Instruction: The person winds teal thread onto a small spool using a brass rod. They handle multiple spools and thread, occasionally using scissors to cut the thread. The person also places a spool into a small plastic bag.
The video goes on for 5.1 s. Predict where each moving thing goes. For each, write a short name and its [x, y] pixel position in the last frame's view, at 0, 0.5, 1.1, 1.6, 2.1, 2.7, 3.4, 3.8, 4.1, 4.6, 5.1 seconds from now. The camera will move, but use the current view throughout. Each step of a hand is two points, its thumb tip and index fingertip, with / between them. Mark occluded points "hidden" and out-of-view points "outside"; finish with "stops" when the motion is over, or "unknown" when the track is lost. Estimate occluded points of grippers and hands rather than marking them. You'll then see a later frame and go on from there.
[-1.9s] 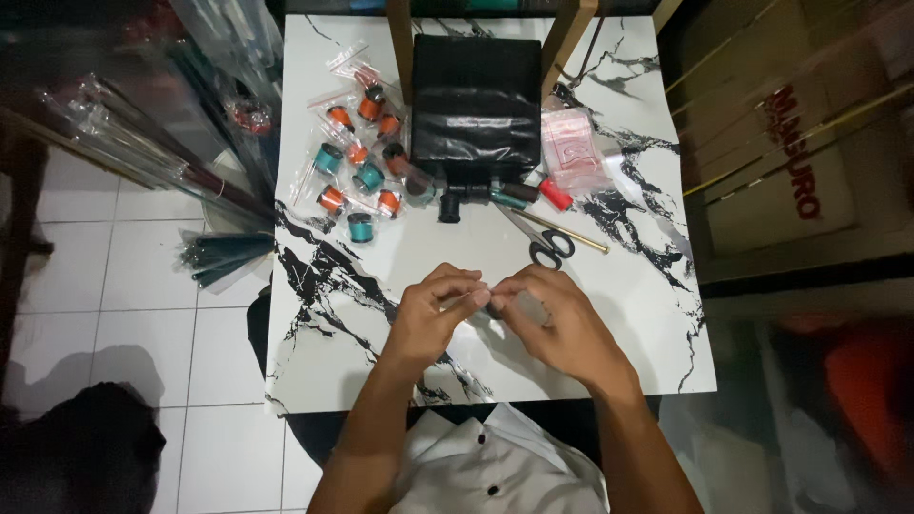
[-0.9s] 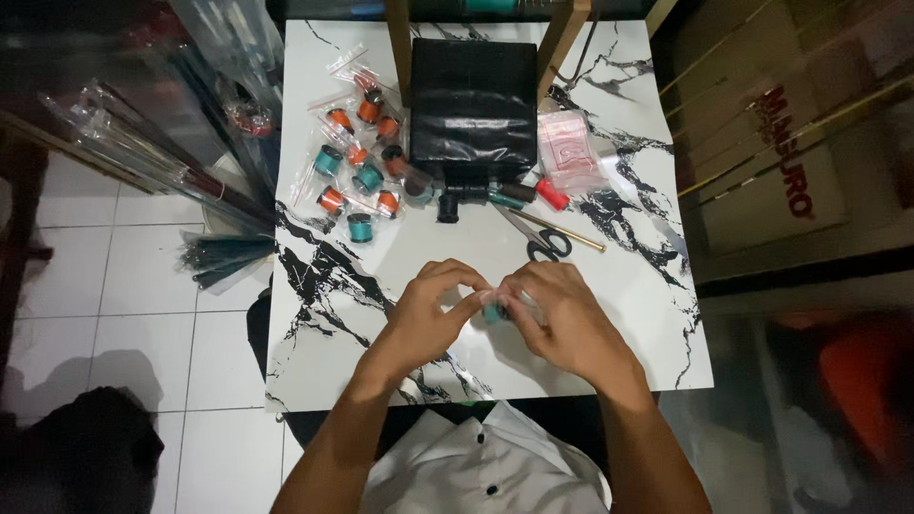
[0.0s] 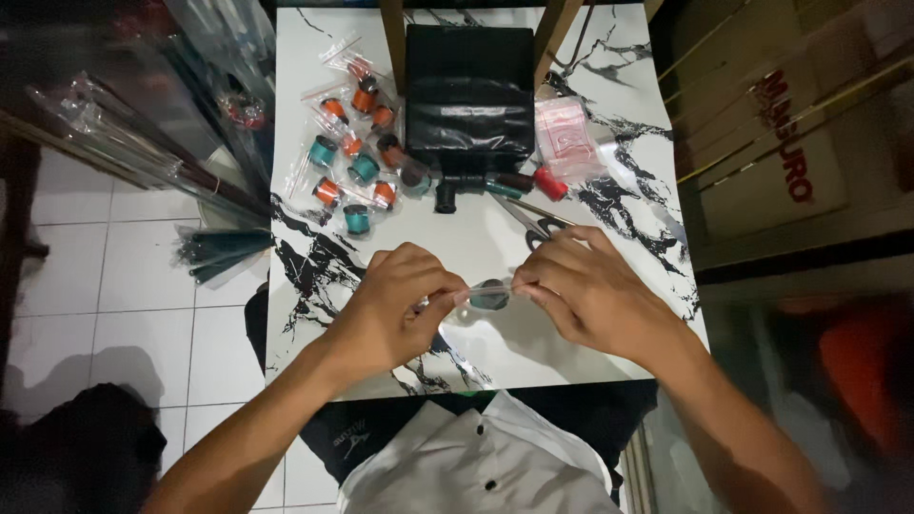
small plastic bag with teal spool: [488, 296] [488, 308] [470, 314] [389, 221] [371, 174] [350, 121] stops
brass rod: [546, 217] [546, 217] [546, 217] [546, 217] [546, 217] [541, 225] [540, 233] [521, 248] [513, 262] [498, 286] [485, 292]
small black spool: [444, 198] [444, 198] [444, 198] [444, 198] [444, 198] [444, 198] [448, 206] [464, 231] [461, 252] [462, 283] [461, 293]
left hand: [455, 299]/[466, 301] [466, 315]/[465, 327] [453, 324]/[459, 316] [345, 278]/[350, 282] [368, 263]/[365, 264] [437, 252]/[434, 253] [449, 223]/[450, 216] [464, 248]/[457, 225] [463, 268]/[459, 247] [461, 298]/[460, 270] [466, 306]/[448, 288]
right hand: [521, 292]/[520, 286] [509, 311]/[506, 312] [487, 287]/[481, 289] [392, 220]/[398, 214] [343, 126]/[339, 105] [576, 249]/[570, 233] [580, 237]/[570, 236] [569, 250]/[557, 248] [557, 265]/[547, 259] [533, 289]/[519, 281] [494, 296]/[488, 283]

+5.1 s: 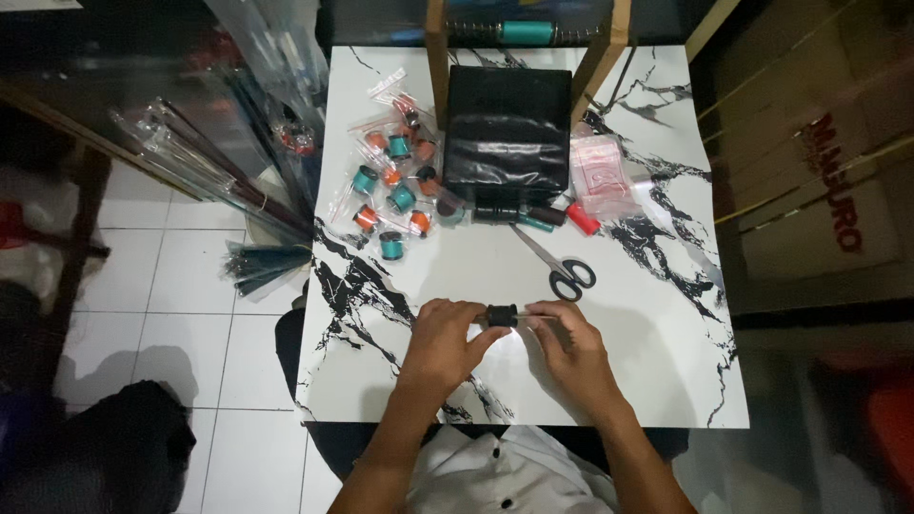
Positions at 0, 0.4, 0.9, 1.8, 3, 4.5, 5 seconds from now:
brass rod: [523, 316] [510, 315] [483, 316] [463, 286] [488, 273] [488, 289] [490, 291]
small black spool: [501, 316] [495, 316] [505, 312] [484, 276] [509, 270] [510, 288] [517, 291]
left hand: [505, 330]/[487, 310] [500, 334]/[484, 317] [495, 325]/[497, 313] [471, 287]/[474, 282] [502, 285]/[497, 276] [511, 302]/[500, 290] [514, 300]/[505, 295]
right hand: [534, 321]/[529, 307] [550, 307]/[541, 283] [533, 310]/[522, 279] [492, 207]/[491, 202] [514, 262]/[506, 258] [514, 275]/[508, 272] [550, 244]/[540, 223]

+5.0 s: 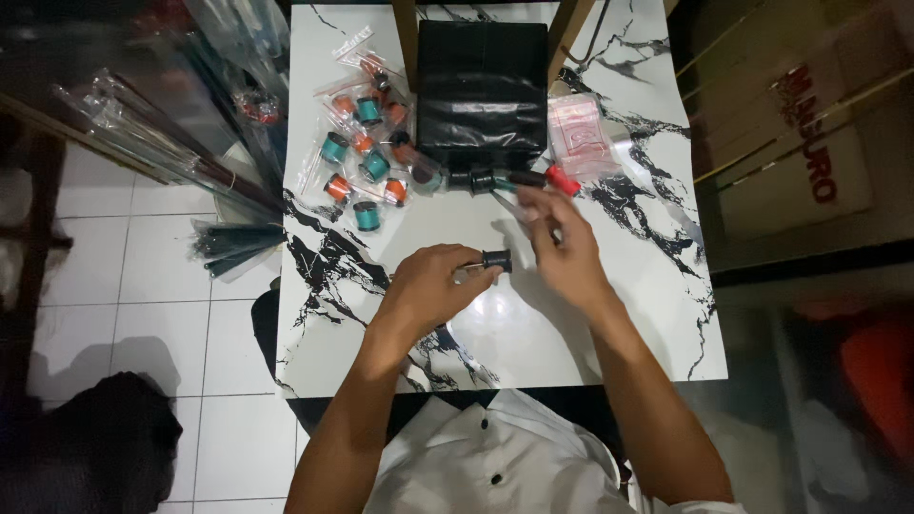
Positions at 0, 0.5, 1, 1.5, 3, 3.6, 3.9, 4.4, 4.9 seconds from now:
brass rod: [471, 264] [452, 256] [444, 247] [457, 242] [429, 244] [446, 262] [435, 266] [423, 269] [421, 272]
small black spool: [497, 261] [474, 248] [464, 239] [477, 235] [455, 230] [486, 253] [465, 260] [451, 258] [455, 261]
left hand: [495, 270]/[486, 267] [471, 260]/[464, 257] [466, 254]/[458, 243] [480, 254]/[465, 242] [461, 248]/[454, 244] [472, 272]/[477, 270] [458, 281]/[454, 274] [447, 270]/[444, 266] [453, 278]/[451, 272]
right hand: [529, 212]/[518, 191] [491, 200]/[494, 192] [479, 184]/[477, 180] [494, 221]/[490, 220] [481, 270]/[475, 262] [492, 275]/[485, 272] [500, 273]/[495, 276] [481, 311]/[479, 317] [467, 316]/[464, 316]

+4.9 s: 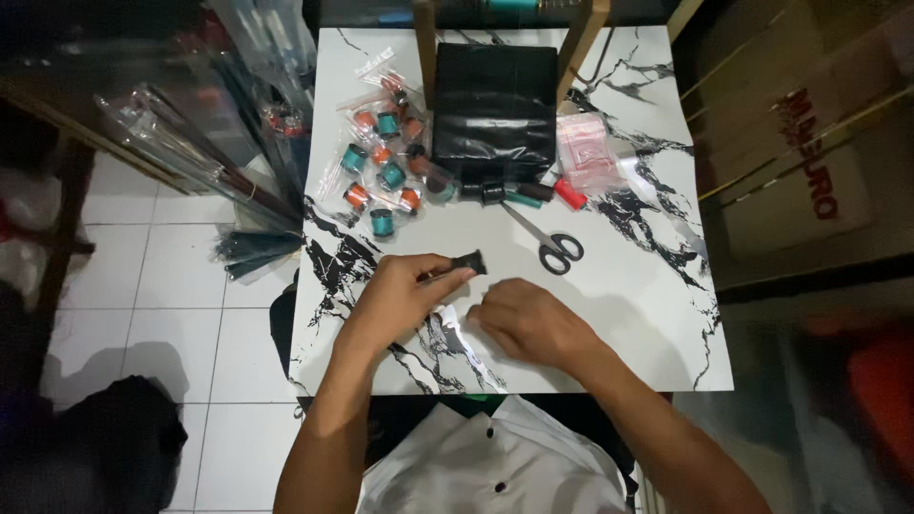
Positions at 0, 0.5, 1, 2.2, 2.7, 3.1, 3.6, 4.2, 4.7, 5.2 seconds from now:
brass rod: [436, 274] [458, 301] [482, 328] [444, 285] [467, 305] [457, 304] [448, 299] [454, 338] [452, 352] [460, 363]
small black spool: [468, 264] [494, 299] [518, 330] [475, 273] [513, 306] [495, 307] [484, 299] [497, 349] [493, 366] [502, 376]
left hand: [466, 281]/[463, 276] [479, 310]/[485, 304] [512, 349]/[506, 339] [454, 286]/[468, 275] [481, 312]/[502, 306] [466, 311]/[482, 305] [455, 303]/[468, 297] [471, 340]/[486, 342] [464, 361]/[480, 367] [477, 372]/[487, 384]
right hand: [478, 320]/[474, 320] [501, 310]/[496, 311] [509, 284]/[500, 280] [486, 285]/[487, 301] [513, 263]/[509, 276] [512, 278]/[502, 282] [509, 287]/[489, 283] [515, 277]/[500, 277] [518, 299]/[494, 297] [512, 324]/[498, 327]

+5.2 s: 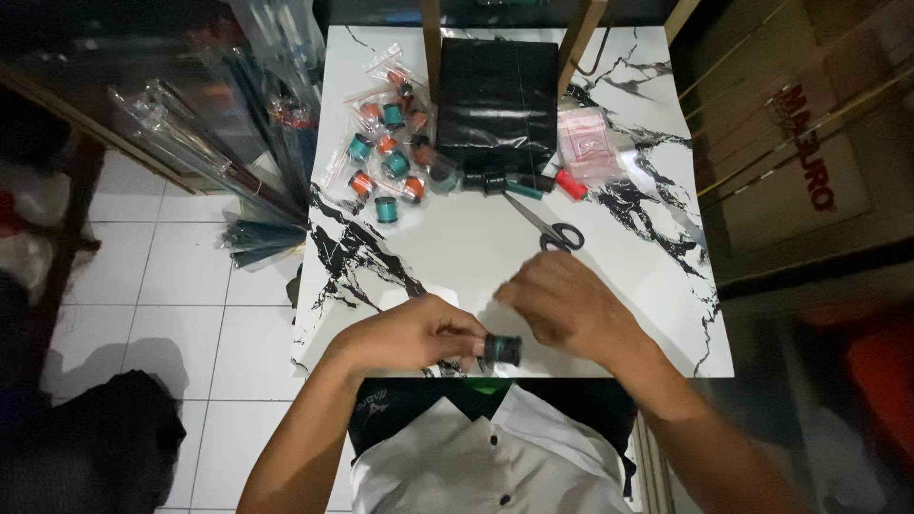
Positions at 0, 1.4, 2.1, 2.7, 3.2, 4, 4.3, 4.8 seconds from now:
brass rod: [460, 337] [438, 291] [467, 304] [456, 273] [451, 283] [455, 298] [441, 258] [442, 265]
small black spool: [501, 350] [474, 295] [511, 321] [498, 272] [492, 285] [491, 309] [477, 255] [479, 263]
left hand: [477, 345]/[487, 358] [447, 298]/[462, 303] [486, 312]/[501, 319] [471, 276]/[486, 280] [466, 286]/[483, 293] [466, 306]/[478, 316] [453, 265]/[468, 263] [457, 269]/[468, 268]
right hand: [512, 298]/[498, 299] [501, 302]/[495, 304] [525, 255]/[521, 253] [504, 296]/[500, 293] [504, 291]/[497, 281] [506, 263]/[500, 264] [483, 306]/[486, 309] [486, 312]/[481, 309]

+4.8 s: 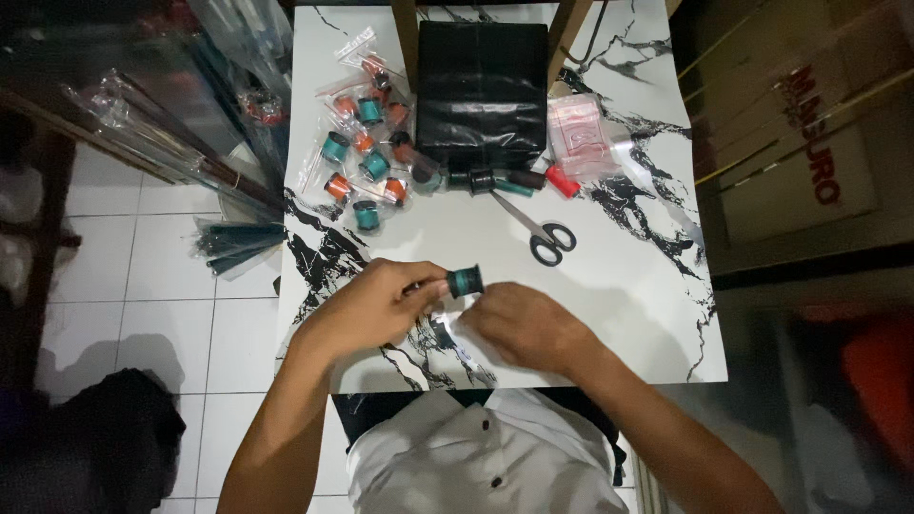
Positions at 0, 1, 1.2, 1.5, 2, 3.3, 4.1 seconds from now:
brass rod: [424, 286] [433, 295] [430, 297] [425, 301] [430, 298] [426, 271] [442, 317]
small black spool: [464, 281] [469, 279] [464, 291] [468, 295] [474, 301] [466, 263] [483, 322]
left hand: [441, 290]/[453, 286] [434, 303]/[457, 291] [432, 307]/[450, 306] [442, 305]/[461, 305] [450, 305]/[461, 313] [436, 278]/[454, 277] [449, 318]/[466, 322]
right hand: [473, 330]/[467, 327] [481, 306]/[478, 302] [480, 303]/[475, 297] [478, 276]/[474, 277] [481, 255]/[476, 252] [485, 304]/[479, 304] [501, 279]/[493, 277]

